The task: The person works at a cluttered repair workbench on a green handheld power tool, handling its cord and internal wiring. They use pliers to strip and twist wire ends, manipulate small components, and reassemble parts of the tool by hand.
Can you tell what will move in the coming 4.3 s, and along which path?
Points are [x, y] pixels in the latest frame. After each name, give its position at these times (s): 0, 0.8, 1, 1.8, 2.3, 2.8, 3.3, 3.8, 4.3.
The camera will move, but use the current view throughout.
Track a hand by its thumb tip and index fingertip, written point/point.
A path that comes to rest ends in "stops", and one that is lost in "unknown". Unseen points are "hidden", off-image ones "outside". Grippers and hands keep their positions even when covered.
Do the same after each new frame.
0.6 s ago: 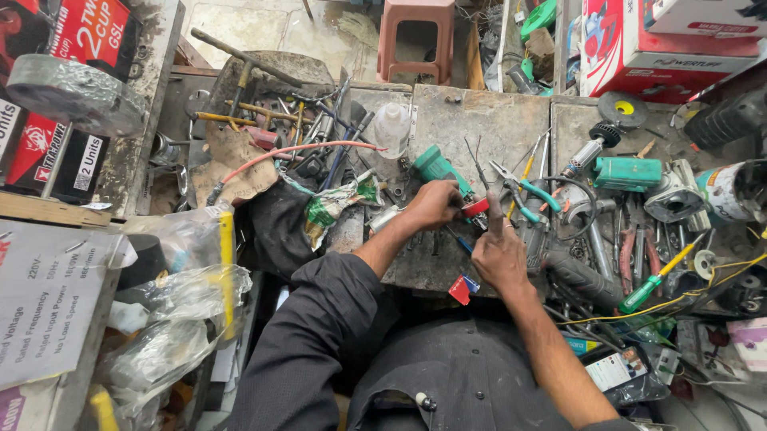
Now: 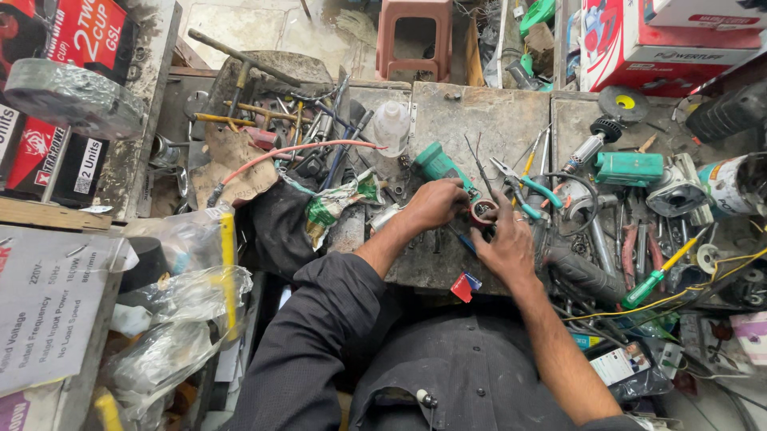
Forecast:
right hand: [475, 230]/[495, 189] [474, 221]/[481, 213] [476, 218]/[482, 212] [476, 230]/[503, 201] [486, 230]/[505, 206] [489, 231]/[543, 195] [504, 224]/[492, 211] [480, 220]/[492, 209] [475, 221]/[481, 210]

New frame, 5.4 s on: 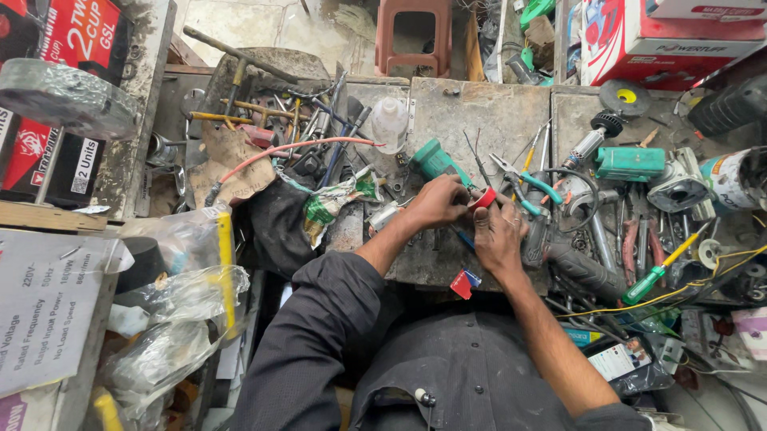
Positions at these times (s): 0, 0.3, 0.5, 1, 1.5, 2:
red electrical tape roll: [484, 199] [483, 190] [485, 192] [481, 198] [477, 210] [467, 211]
right hand: [479, 209]/[477, 195] [482, 236]/[480, 220] [480, 223]/[488, 200] [476, 212]/[483, 202] [470, 220]/[477, 214] [459, 219]/[464, 216]

